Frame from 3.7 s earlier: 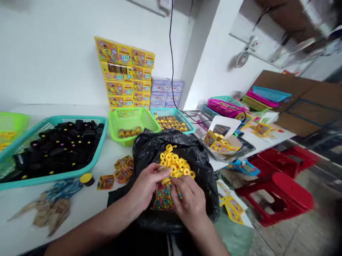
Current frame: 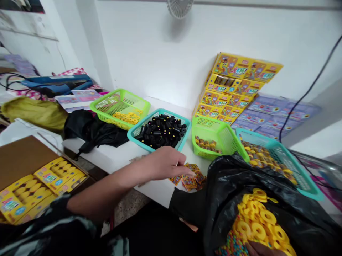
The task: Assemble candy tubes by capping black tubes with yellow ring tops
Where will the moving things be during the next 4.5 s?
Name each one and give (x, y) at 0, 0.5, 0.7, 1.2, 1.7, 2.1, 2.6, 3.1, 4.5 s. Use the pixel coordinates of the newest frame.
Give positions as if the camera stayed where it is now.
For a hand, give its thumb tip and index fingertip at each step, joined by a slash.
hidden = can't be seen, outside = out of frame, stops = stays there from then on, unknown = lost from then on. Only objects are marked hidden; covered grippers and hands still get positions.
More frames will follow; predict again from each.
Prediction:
black tube with yellow cap: (166, 163) (166, 163) (166, 163) (187, 173) (221, 191) (237, 210) (237, 214) (238, 213) (296, 255)
yellow printed label sleeve: (175, 175) (175, 175) (175, 175) (176, 174) (176, 174) (176, 172) (178, 172) (178, 172) (255, 229)
left hand: (199, 169)/(179, 169) (159, 163)/(155, 163) (157, 162)/(156, 167) (157, 165)/(156, 164) (174, 172)/(172, 173) (175, 172)/(174, 169) (177, 167)/(175, 173) (176, 167)/(175, 170) (258, 232)/(239, 222)

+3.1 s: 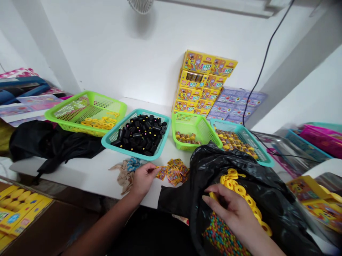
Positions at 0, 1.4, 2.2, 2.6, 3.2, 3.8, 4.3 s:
black tube with yellow cap: (214, 197) (253, 218) (245, 217) (246, 205) (257, 219) (253, 223) (259, 226)
yellow printed label sleeve: (161, 172) (227, 206) (227, 207) (235, 205) (242, 217) (241, 220) (249, 216)
left hand: (159, 168)/(158, 171) (229, 209)/(215, 205) (232, 216)/(226, 208) (244, 208)/(234, 205) (254, 227)/(249, 219) (251, 214)/(253, 218) (251, 203)/(248, 209)
right hand: (205, 195)/(205, 196) (253, 210)/(243, 203) (243, 206)/(238, 207) (240, 197)/(238, 198) (261, 222)/(253, 211) (246, 225)/(246, 212) (250, 224)/(258, 219)

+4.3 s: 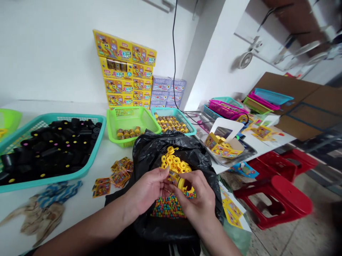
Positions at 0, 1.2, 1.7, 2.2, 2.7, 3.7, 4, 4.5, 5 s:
black tube with yellow cap: (178, 183) (175, 177) (175, 178) (176, 180) (175, 179) (172, 180) (172, 182) (173, 182) (174, 186)
right hand: (174, 185)/(177, 179) (175, 185)/(176, 172) (175, 188)/(175, 175) (180, 186)/(178, 176) (180, 186)/(178, 176) (173, 188)/(173, 181) (171, 190)/(175, 183) (175, 190)/(175, 181) (179, 184)/(179, 186)

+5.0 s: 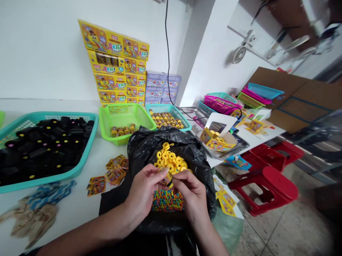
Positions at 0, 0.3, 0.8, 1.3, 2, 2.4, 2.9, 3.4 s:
yellow printed label sleeve: (166, 179) (164, 176) (171, 170) (171, 171) (172, 172) (171, 173) stops
right hand: (173, 179)/(174, 181) (166, 186)/(166, 179) (160, 184)/(166, 170) (165, 184)/(167, 179) (174, 182)/(171, 175) (174, 182)/(172, 173) (174, 182)/(172, 174) (175, 183)/(172, 179)

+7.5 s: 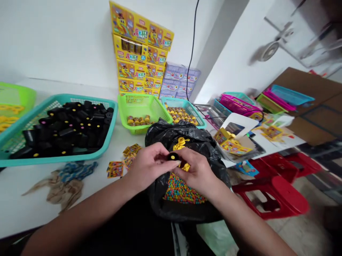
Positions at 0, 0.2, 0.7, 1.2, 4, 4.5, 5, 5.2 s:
black tube with yellow dot: (173, 158) (186, 171) (182, 178) (174, 163) hidden hidden (184, 166) (182, 163)
yellow ring top: hidden hidden hidden hidden hidden (201, 174) (190, 165) (188, 162)
left hand: (178, 163)/(171, 160) (182, 169)/(177, 164) (175, 166)/(172, 165) (181, 170)/(179, 160) unknown
right hand: (172, 165)/(170, 156) (188, 175)/(183, 171) (175, 187)/(173, 175) (179, 177)/(180, 170) unknown

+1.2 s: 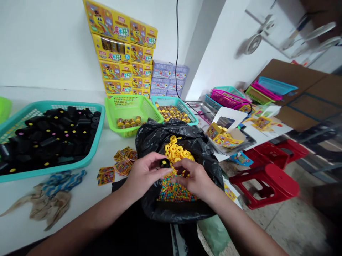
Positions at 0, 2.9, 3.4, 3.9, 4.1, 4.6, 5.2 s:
black tube with yellow dot: (165, 164) hidden hidden (175, 166) (173, 162) (176, 164) (177, 161)
yellow ring top: hidden hidden (191, 173) (180, 164) (179, 161) (179, 159) (183, 153)

